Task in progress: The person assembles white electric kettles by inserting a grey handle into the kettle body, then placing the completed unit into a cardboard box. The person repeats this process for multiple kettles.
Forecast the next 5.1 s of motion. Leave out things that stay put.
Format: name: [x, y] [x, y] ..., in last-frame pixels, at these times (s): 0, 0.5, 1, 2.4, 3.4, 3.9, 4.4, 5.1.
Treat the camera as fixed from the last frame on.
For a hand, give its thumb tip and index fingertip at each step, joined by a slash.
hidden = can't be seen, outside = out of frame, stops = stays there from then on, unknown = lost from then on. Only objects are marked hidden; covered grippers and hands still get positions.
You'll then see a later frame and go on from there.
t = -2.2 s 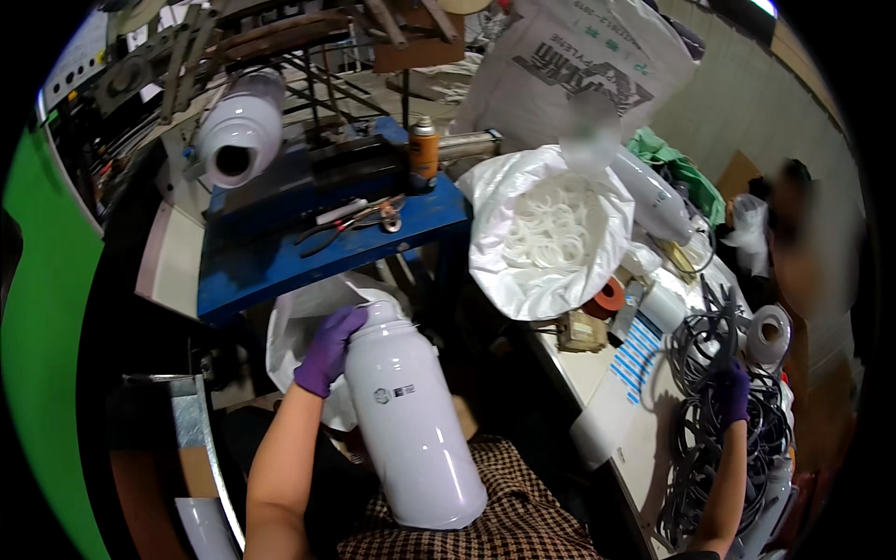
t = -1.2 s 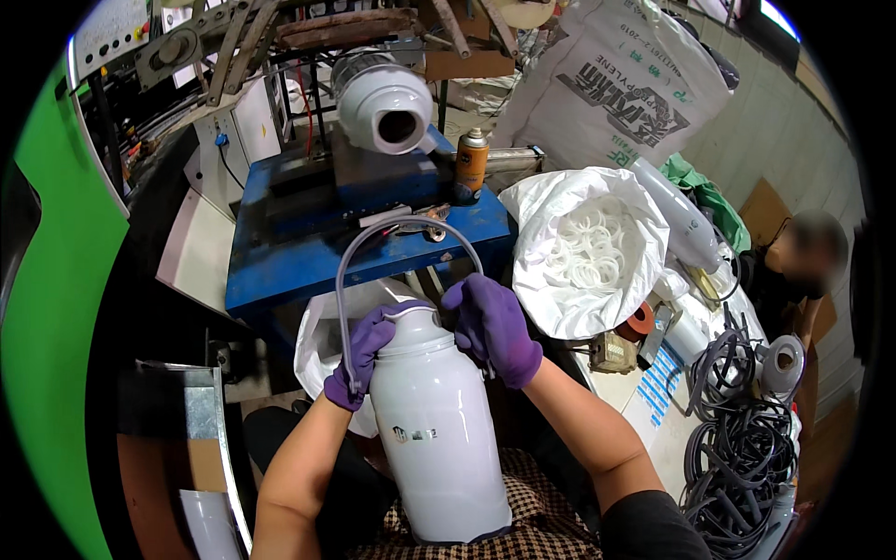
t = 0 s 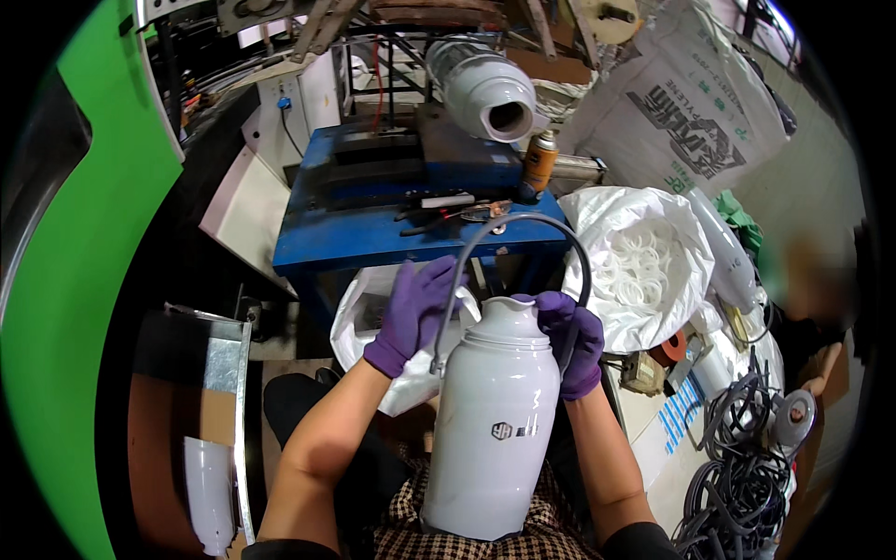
white kettle body: [493, 420] [471, 422] [463, 422] hidden hidden [789, 425] stops
white kettle body: [210, 493] [210, 493] [210, 493] [221, 480] [196, 392] [444, 377] [439, 343] [418, 334]
grey arched handle: [521, 218] [467, 233] [477, 242] hidden hidden hidden hidden hidden
left hand: [430, 267]/[456, 269] [424, 312]/[430, 323] [421, 317]/[433, 326] [185, 538]/[186, 536] [199, 404]/[185, 408] [448, 464]/[446, 414] [473, 385]/[473, 344] [474, 387]/[483, 365]
right hand: [580, 306]/[544, 302] [553, 291]/[495, 303] [460, 350]/[457, 302] unknown

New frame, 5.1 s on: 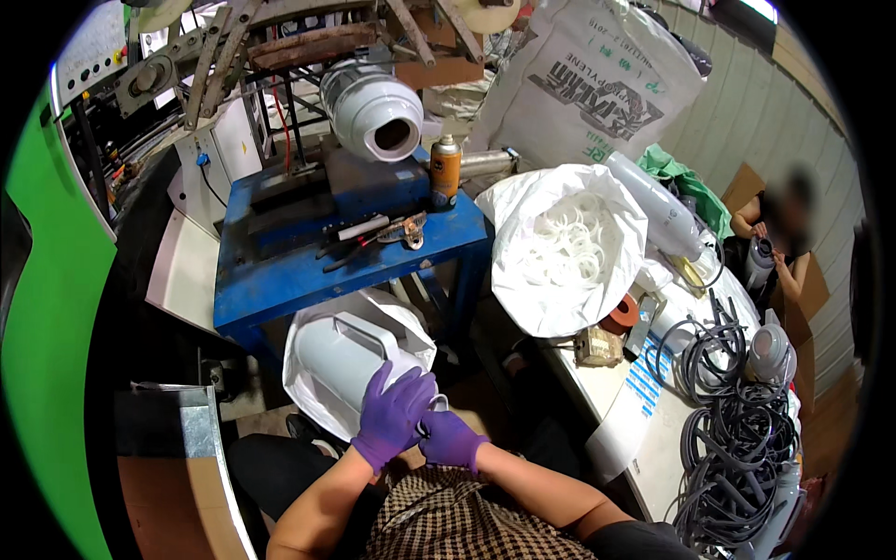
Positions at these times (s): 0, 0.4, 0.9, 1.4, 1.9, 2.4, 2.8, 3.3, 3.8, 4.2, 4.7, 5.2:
white kettle body: [372, 112] [372, 112] [372, 112] [372, 112] [372, 112] [372, 112] [372, 112] [372, 112] [372, 112] [372, 112] [407, 155] [544, 404]
white kettle body: [357, 367] [358, 368] [375, 371] [369, 381] [364, 366] [430, 383] [484, 355] [489, 359] [493, 356] [414, 350] [218, 333] [351, 136]
white plastic ring: hidden hidden [558, 262] [401, 393] [412, 406] hidden hidden hidden hidden hidden hidden hidden
small blue sticker: hidden hidden hidden hidden hidden hidden [646, 411] [564, 295] [535, 285] [492, 263] hidden hidden
left hand: [425, 404]/[427, 382] [387, 383]/[357, 346] [397, 388]/[371, 354] [414, 401]/[399, 361] [418, 406]/[413, 378] [419, 494]/[429, 473] [465, 458]/[488, 465] [464, 455]/[491, 466] [465, 453]/[493, 457] [415, 489]/[329, 414] [256, 502]/[196, 448] [396, 215]/[425, 164]
right hand: [415, 436]/[403, 409] [480, 338]/[479, 324] [549, 278]/[553, 277] [412, 407]/[401, 397] [411, 429]/[405, 419] [627, 412]/[635, 398] [640, 418]/[645, 411] [576, 299]/[573, 303] [542, 287]/[555, 271] [511, 244]/[504, 232] [427, 251]/[441, 230] [565, 442]/[578, 422]

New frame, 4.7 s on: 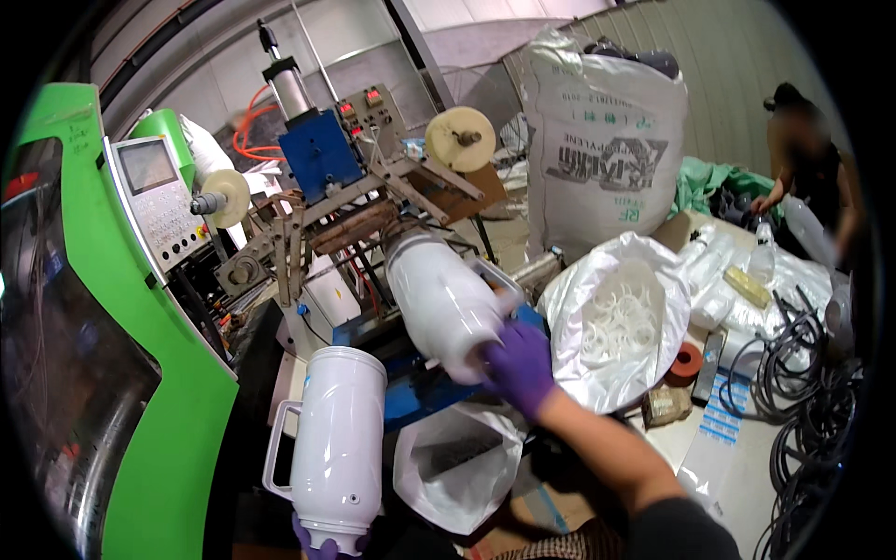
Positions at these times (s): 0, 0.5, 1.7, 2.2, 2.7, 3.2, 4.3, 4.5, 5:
white kettle body: [445, 301] [587, 471] [495, 482] [508, 507] [517, 501] [493, 507] [495, 507] [491, 509] [475, 514]
white kettle body: [337, 445] [439, 271] [420, 267] stops
grey arched handle: hidden hidden hidden [759, 348] [633, 283] [447, 365] [460, 362] [460, 369] [512, 509]
left hand: [351, 552]/[311, 515] [456, 343]/[465, 300] [452, 419]/[457, 404] [477, 432]/[484, 427] [484, 438]/[492, 427] [452, 434]/[470, 430] [411, 427]/[429, 403] [441, 437]/[461, 424] [461, 501]/[457, 493]
right hand: [482, 367]/[487, 349] [629, 501]/[642, 481] [634, 390]/[638, 371] [791, 342]/[791, 328] [683, 371]/[678, 356] [496, 405]/[494, 421] [523, 400]/[491, 406] [536, 401]/[500, 409] [514, 394]/[472, 415]

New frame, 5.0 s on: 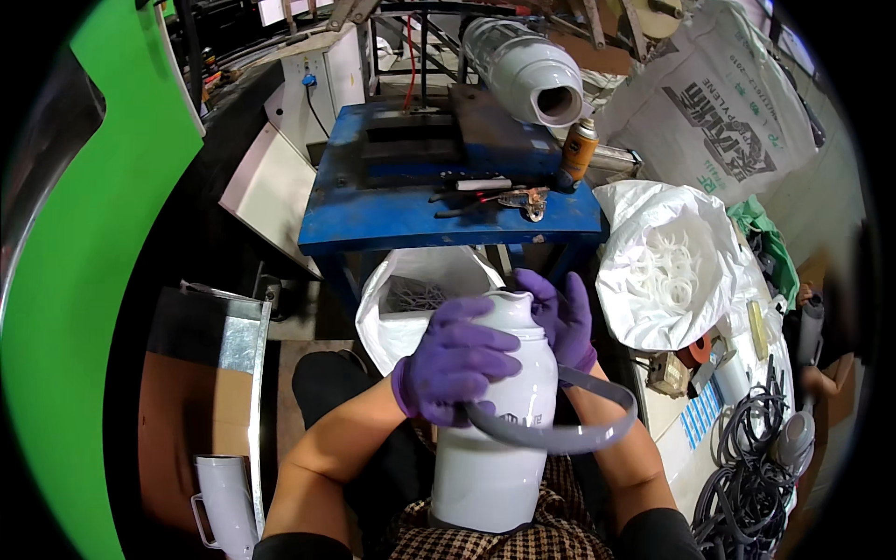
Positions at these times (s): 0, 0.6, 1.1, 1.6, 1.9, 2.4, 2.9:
white kettle body: [497, 417] [629, 353] [805, 379] stops
white kettle body: [528, 74] [528, 74] [528, 74] [528, 55] [590, 104] [505, 410] [516, 410]
grey arched handle: [567, 437] [647, 335] hidden hidden hidden hidden hidden
grey arched handle: hidden hidden hidden [744, 391] [757, 401] [794, 362] [569, 222]
left hand: [495, 399]/[496, 386] [365, 258]/[408, 296] [474, 296]/[481, 276] [529, 106]/[569, 107] [574, 181]/[621, 168] [525, 296]/[485, 298] [505, 294]/[517, 290]
right hand: [577, 277]/[518, 276] [760, 366]/[748, 337] [755, 359]/[764, 348] [738, 411]/[745, 402] [743, 415]/[746, 412] [771, 425]/[778, 418] [619, 277]/[584, 265]

